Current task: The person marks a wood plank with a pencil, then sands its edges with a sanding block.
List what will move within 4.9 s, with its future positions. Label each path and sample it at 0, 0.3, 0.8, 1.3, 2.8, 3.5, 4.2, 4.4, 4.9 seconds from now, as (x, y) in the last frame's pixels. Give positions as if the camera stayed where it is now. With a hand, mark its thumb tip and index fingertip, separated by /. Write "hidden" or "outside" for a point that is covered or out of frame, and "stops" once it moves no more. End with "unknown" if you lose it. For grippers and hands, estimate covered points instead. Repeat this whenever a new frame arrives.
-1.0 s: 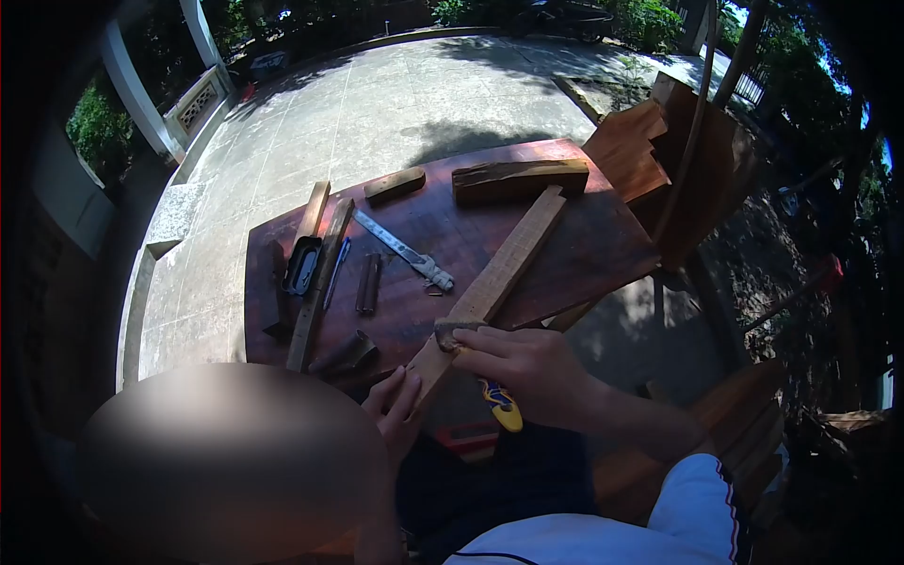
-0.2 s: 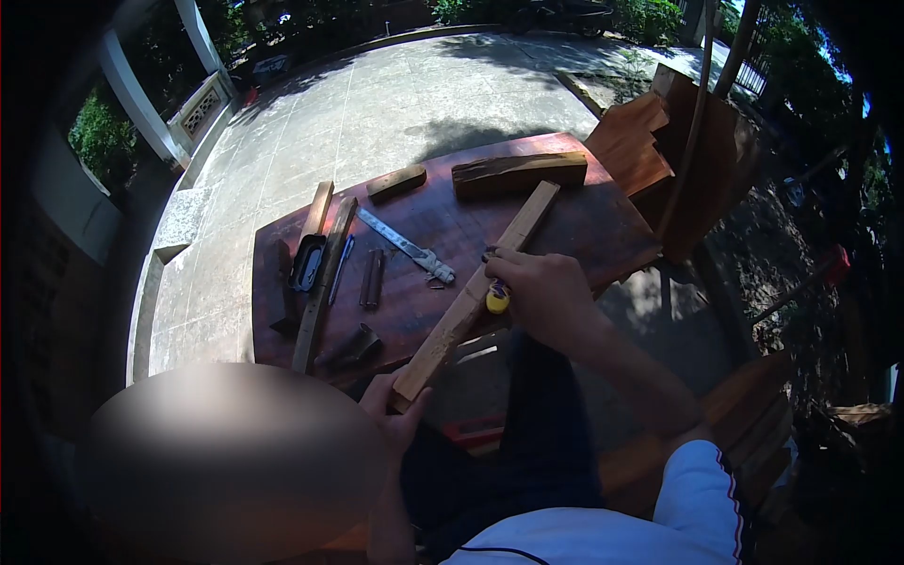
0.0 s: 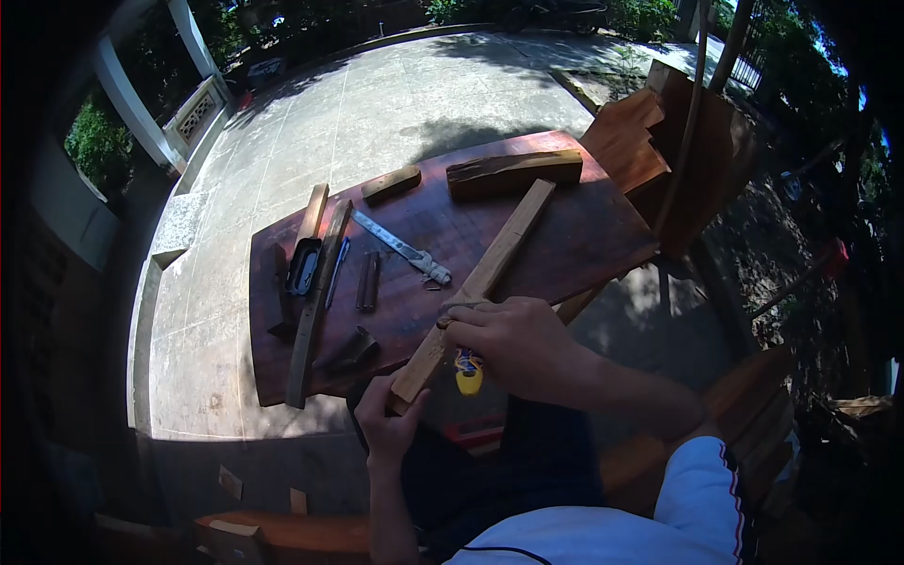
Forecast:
long notched wood plank: (477, 287) (472, 292) (463, 299) (485, 279) (494, 283) (488, 290) stops
paintbrush with yellow handle: (466, 355) (518, 235) (472, 295) (410, 432) (620, 215) (590, 226) stops
left hand: (429, 391)/(405, 373) (429, 389)/(405, 371) (428, 390)/(404, 373) (420, 391)/(403, 374) (408, 376)/(414, 376) (390, 361)/(415, 376) (350, 386)/(348, 381) (351, 379)/(342, 372) (401, 297)/(382, 278)
right hand: (473, 336)/(463, 318) (524, 244)/(510, 225) (483, 274)/(473, 265) (433, 428)/(413, 400) (609, 213)/(619, 202) (598, 225)/(596, 202) stops

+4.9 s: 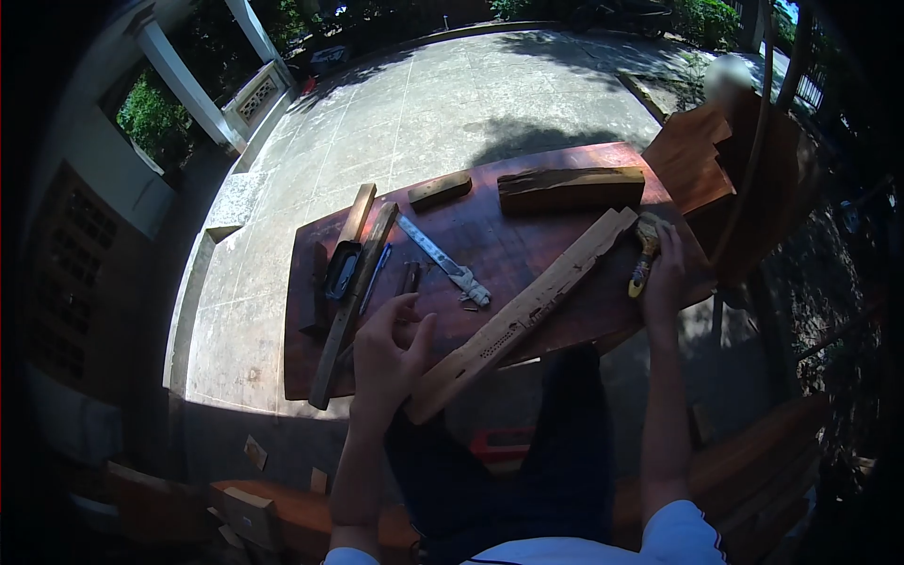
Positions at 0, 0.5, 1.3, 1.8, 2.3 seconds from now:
metal blade with wrapped handle: (444, 261) (435, 250) (409, 282) (509, 351) (588, 322)
left hand: (431, 319)/(415, 296) (491, 280)/(450, 248) (417, 330)/(403, 288) (521, 447)/(510, 415) (500, 371)/(477, 324)
right hand: (658, 251)/(659, 224) (651, 255)/(655, 226) (651, 251)/(658, 227) (524, 447)/(501, 437) (578, 410)/(557, 407)

